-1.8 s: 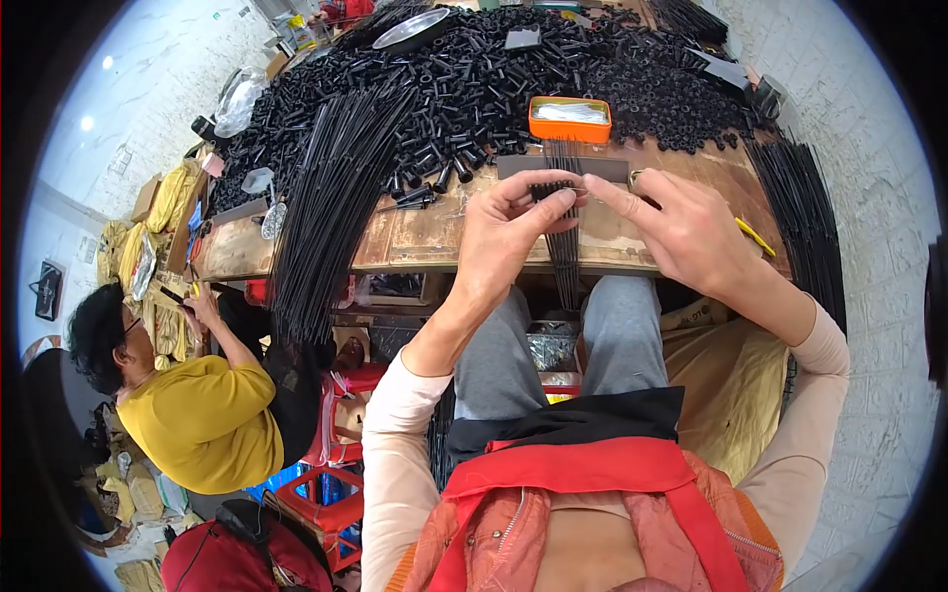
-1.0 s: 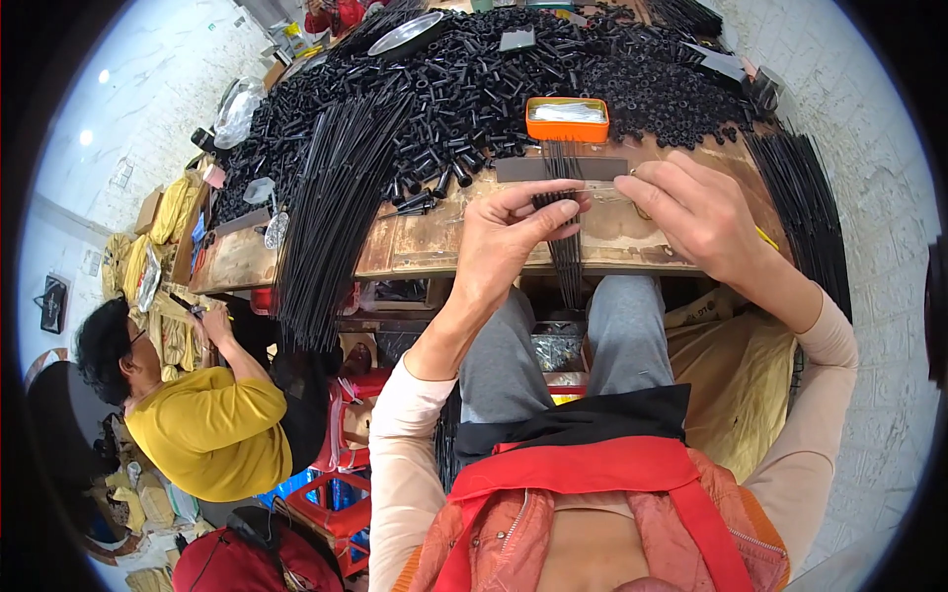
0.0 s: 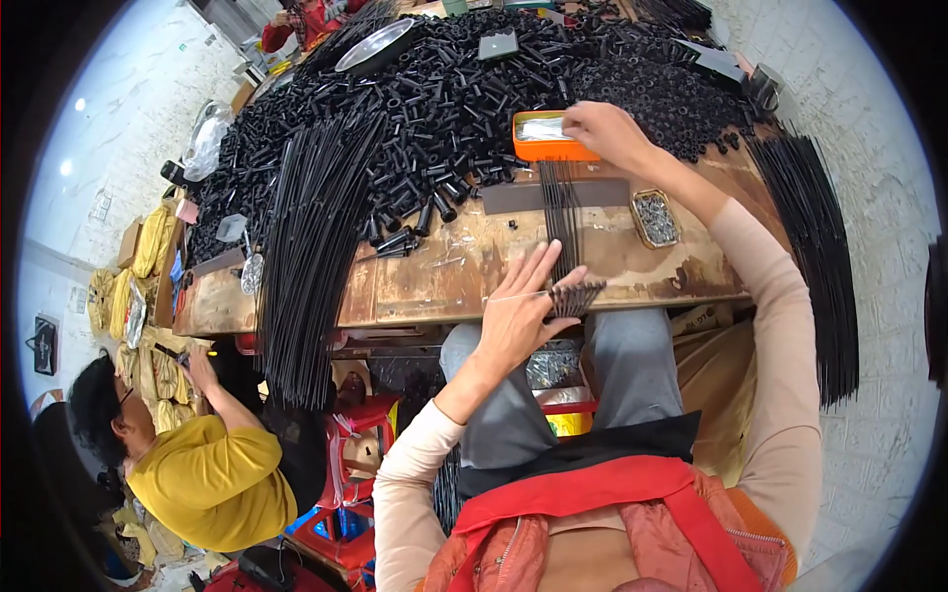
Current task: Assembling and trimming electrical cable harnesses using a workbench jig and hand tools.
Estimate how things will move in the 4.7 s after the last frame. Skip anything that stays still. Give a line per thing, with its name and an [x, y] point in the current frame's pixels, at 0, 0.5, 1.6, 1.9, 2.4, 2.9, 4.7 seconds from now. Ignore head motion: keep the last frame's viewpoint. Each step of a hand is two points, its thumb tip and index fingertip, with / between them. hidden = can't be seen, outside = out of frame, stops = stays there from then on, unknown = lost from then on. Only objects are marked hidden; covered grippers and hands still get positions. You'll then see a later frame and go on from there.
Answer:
bundle of black umbrella ribs: [563, 252] [567, 257] [565, 256] [565, 257] [564, 256] [565, 257] [570, 270]
thin silver wire: [545, 292] [575, 347] [556, 345] [555, 346] [561, 335] [566, 329] [570, 366]
left hand: [572, 324]/[583, 267] [564, 312]/[598, 265] [555, 295]/[597, 264] [554, 296]/[596, 263] [554, 295]/[596, 263] [569, 314]/[598, 259] [555, 300]/[600, 269]
right hand: [571, 133]/[572, 127] [578, 116]/[576, 111] [614, 183]/[594, 164] [611, 181]/[593, 168] [590, 164]/[585, 156] [592, 165]/[586, 159] [561, 123]/[557, 119]

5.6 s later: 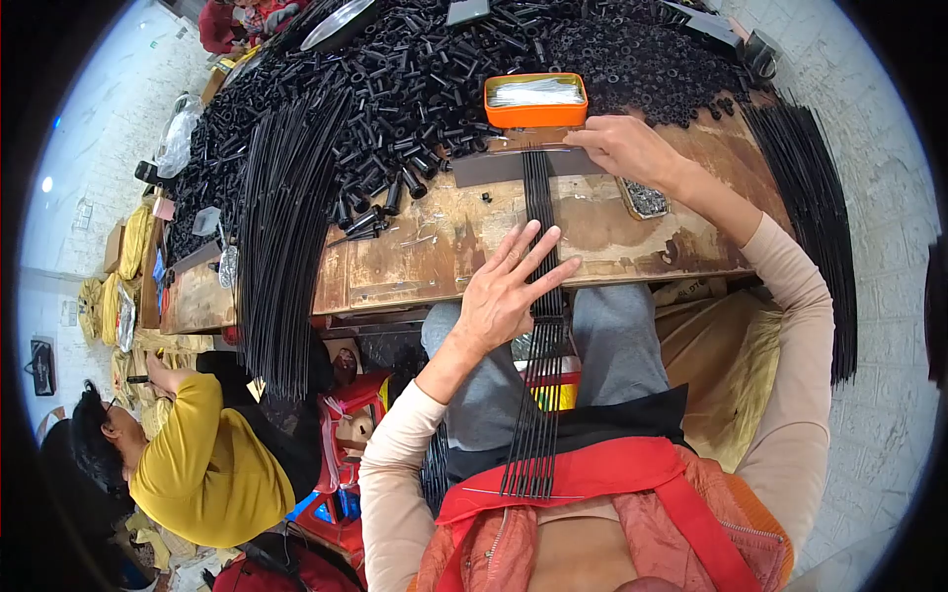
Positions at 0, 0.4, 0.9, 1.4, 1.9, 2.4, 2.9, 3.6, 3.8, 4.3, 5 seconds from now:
bundle of black umbrella ribs: [547, 303] [547, 303] [546, 304] [548, 300] [556, 269] [626, 368] [647, 277] [554, 327] [565, 326] [553, 305] [551, 310]
left hand: [521, 298]/[580, 261] [522, 299]/[580, 261] [522, 299]/[580, 261] [522, 300]/[582, 260] [541, 205]/[551, 182] [619, 379]/[619, 390] [548, 309]/[556, 249] [570, 416]/[570, 394] [530, 387]/[534, 368] [399, 149]/[380, 151] [426, 162]/[424, 157]
right hand: [592, 149]/[571, 138] [591, 148]/[570, 139] [584, 146]/[569, 139] [550, 131]/[536, 113] [535, 331]/[523, 324] [823, 98]/[713, 86] [617, 77]/[591, 110] [560, 351]/[547, 351] [567, 320]/[556, 310] [538, 316]/[534, 310] [538, 313]/[534, 306]

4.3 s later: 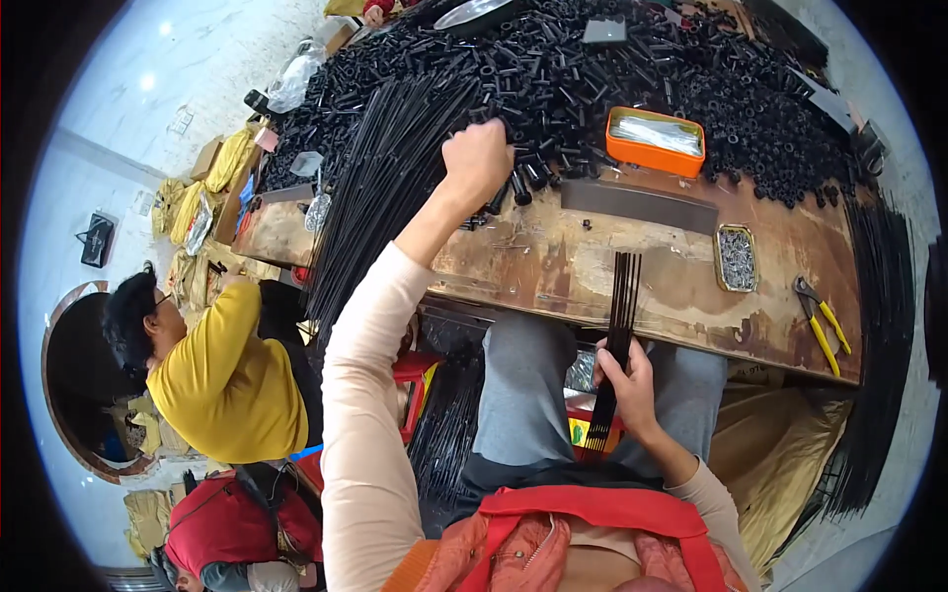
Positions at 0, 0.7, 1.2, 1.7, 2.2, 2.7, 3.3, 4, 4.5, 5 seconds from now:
bundle of black umbrella ribs: [618, 348] [615, 352] [616, 365] [600, 365] [580, 484] [578, 510] stops
black plastic tubular runner: hidden hidden [595, 192] [575, 235] [551, 284] [523, 337] [529, 368] [547, 371] stops
black plastic stepped cap: hidden [525, 161] [579, 188] [553, 222] [483, 315] [496, 343] [484, 372] [499, 379] stops
left hand: [512, 152]/[493, 149] [536, 172]/[534, 167] [595, 191]/[591, 175] [595, 179]/[591, 175] [578, 397]/[597, 382] [519, 329]/[525, 321] [519, 368]/[529, 364] [533, 375]/[548, 359] [535, 376]/[542, 363] [541, 380]/[549, 369]
right hand: [601, 354]/[599, 347] [602, 351]/[600, 343] [604, 362]/[597, 356] [624, 354]/[589, 355] [584, 408]/[575, 401] [565, 436]/[564, 428] stops

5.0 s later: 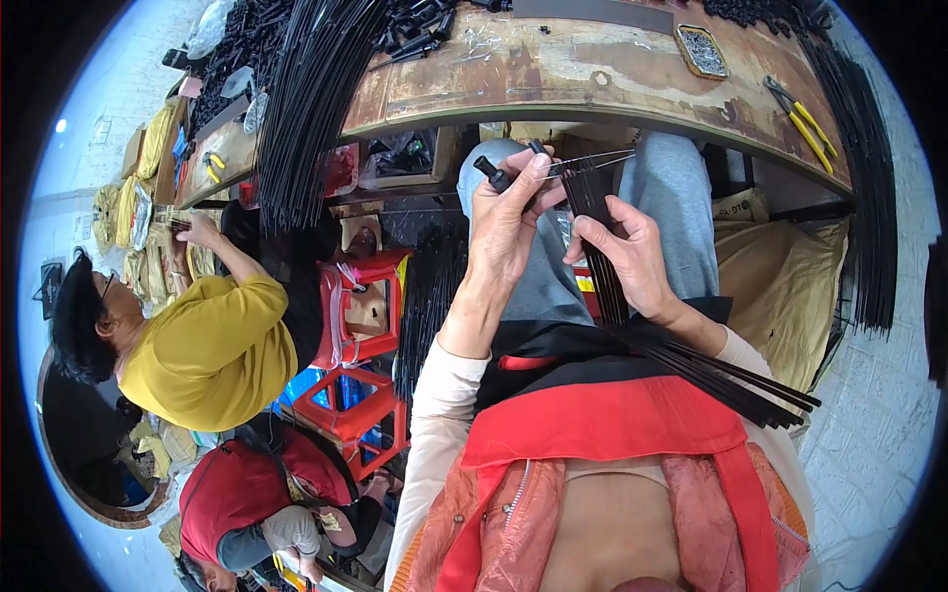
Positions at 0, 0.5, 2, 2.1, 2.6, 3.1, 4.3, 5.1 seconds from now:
bundle of black umbrella ribs: [613, 311] [612, 313] [619, 319] [620, 319] [623, 321] [621, 329] [624, 331] [618, 323]
thin silver wire: [587, 157] [586, 157] [579, 165] [582, 165] [581, 172] [576, 173] [581, 173] [587, 167]
black plastic tubular runner: [544, 155] [543, 157] [544, 165] [543, 165] [545, 170] [542, 173] [557, 172] [556, 168]
black plastic stepped cap: [493, 173] [488, 179] [492, 193] [492, 193] [496, 202] [501, 202] [495, 173] [537, 126]
left hand: [537, 163]/[542, 156] [537, 167]/[539, 157] [539, 190]/[542, 167] [540, 190]/[542, 167] [540, 194]/[549, 168] [538, 200]/[549, 184] [502, 134]/[526, 105] [550, 151]/[533, 130]
right hand: [579, 223]/[573, 221] [577, 222]/[571, 216] [577, 220]/[565, 211] [577, 219]/[565, 210] [579, 225]/[564, 218] [577, 232]/[561, 223] [587, 224]/[567, 211] [586, 218]/[565, 203]

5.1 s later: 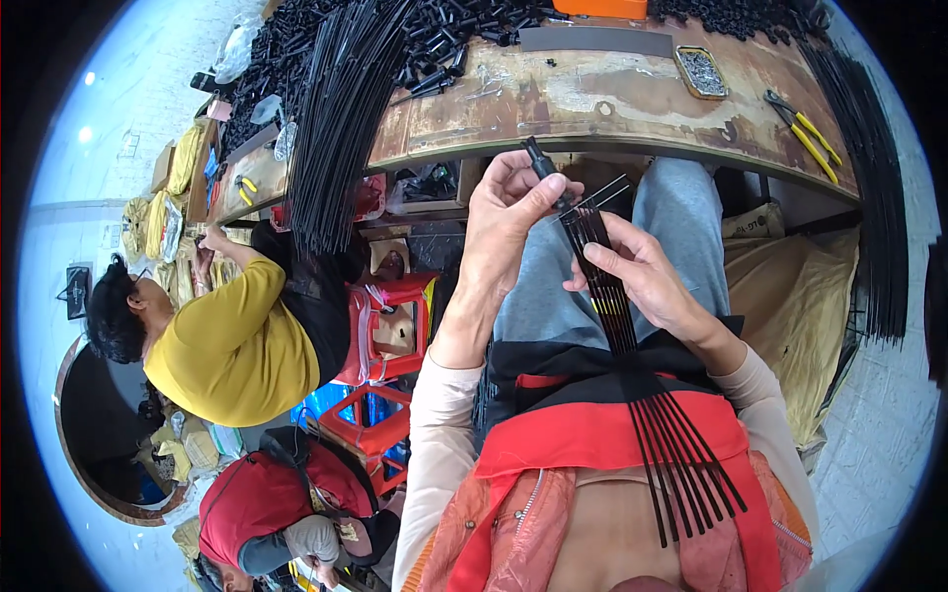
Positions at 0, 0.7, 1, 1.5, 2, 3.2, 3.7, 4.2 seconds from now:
bundle of black umbrella ribs: [622, 343] [623, 343] [623, 342] [622, 342] [624, 346] [620, 339] [566, 252] [556, 241]
thin silver wire: [595, 206] [600, 203] [600, 203] [596, 199] [597, 201] [602, 193] [591, 175] [565, 165]
thin silver wire: [591, 197] [595, 194] [595, 194] [589, 192] [590, 195] [594, 185] [586, 170] [560, 162]
black plastic stepped cap: [542, 161] [548, 161] [547, 161] [548, 155] [553, 167] [549, 166] [517, 150] [499, 147]
left hand: [555, 184]/[540, 164] [550, 172]/[553, 158] [556, 174]/[553, 163] [559, 173]/[549, 156] [556, 180]/[560, 164] [562, 225]/[554, 189] [538, 206]/[535, 176] [524, 197]/[528, 167]
right hand: [590, 246]/[572, 232] [592, 244]/[574, 231] [591, 244]/[573, 230] [592, 240]/[573, 228] [596, 242]/[577, 230] [591, 240]/[569, 224] [574, 225]/[565, 214] [562, 217]/[551, 211]

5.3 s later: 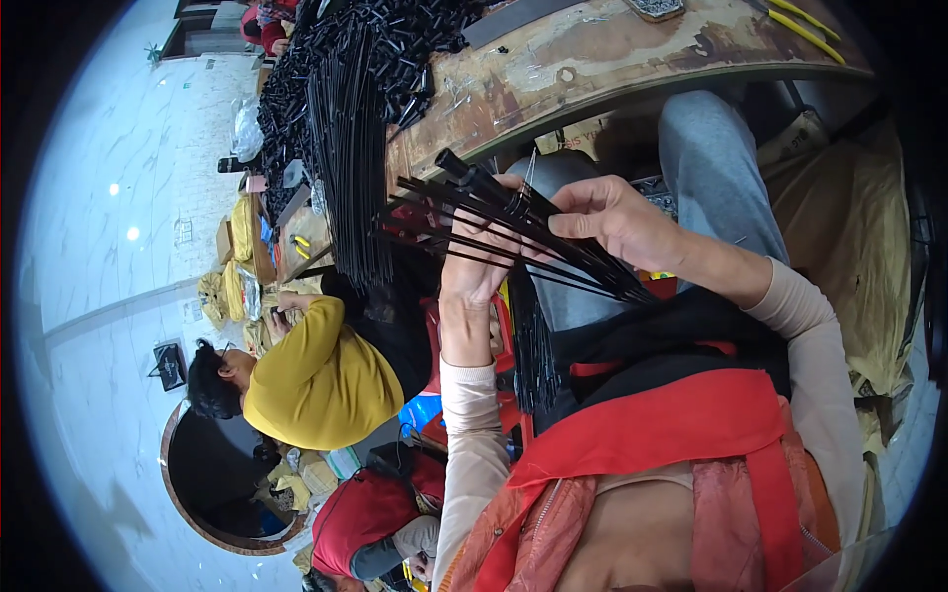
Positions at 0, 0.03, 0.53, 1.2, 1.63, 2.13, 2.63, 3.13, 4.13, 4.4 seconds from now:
bundle of black umbrella ribs: [551, 246] [553, 247] [547, 228] [549, 224] [549, 220] [549, 223] [550, 233] [551, 237] [538, 240] [539, 241]
thin silver wire: [532, 169] [534, 170] [536, 143] [538, 151] [544, 150] [536, 149] [530, 157] [533, 168] stops
thin silver wire: [527, 173] [529, 174] [528, 143] [531, 149] [537, 148] [530, 148] [523, 155] [526, 166] stops
black plastic stepped cap: [468, 175] [470, 175] [471, 138] [479, 144] [481, 141] [475, 147] [467, 153] [471, 163] stops
left hand: [507, 217]/[508, 179] [511, 219]/[512, 180] [493, 186]/[514, 163] [539, 189]/[517, 179] [539, 188]/[520, 175] [525, 195]/[515, 177] [526, 191]/[517, 191] [525, 199]/[523, 197] [526, 205]/[512, 191] [526, 205]/[513, 192]
right hand: [557, 224]/[540, 221] [559, 223]/[541, 219] [554, 203]/[542, 199] [559, 202]/[551, 188] [556, 199]/[546, 187] [549, 202]/[540, 196] [543, 204]/[537, 203] [541, 215]/[540, 210] [549, 222]/[555, 218] [551, 218]/[558, 217]

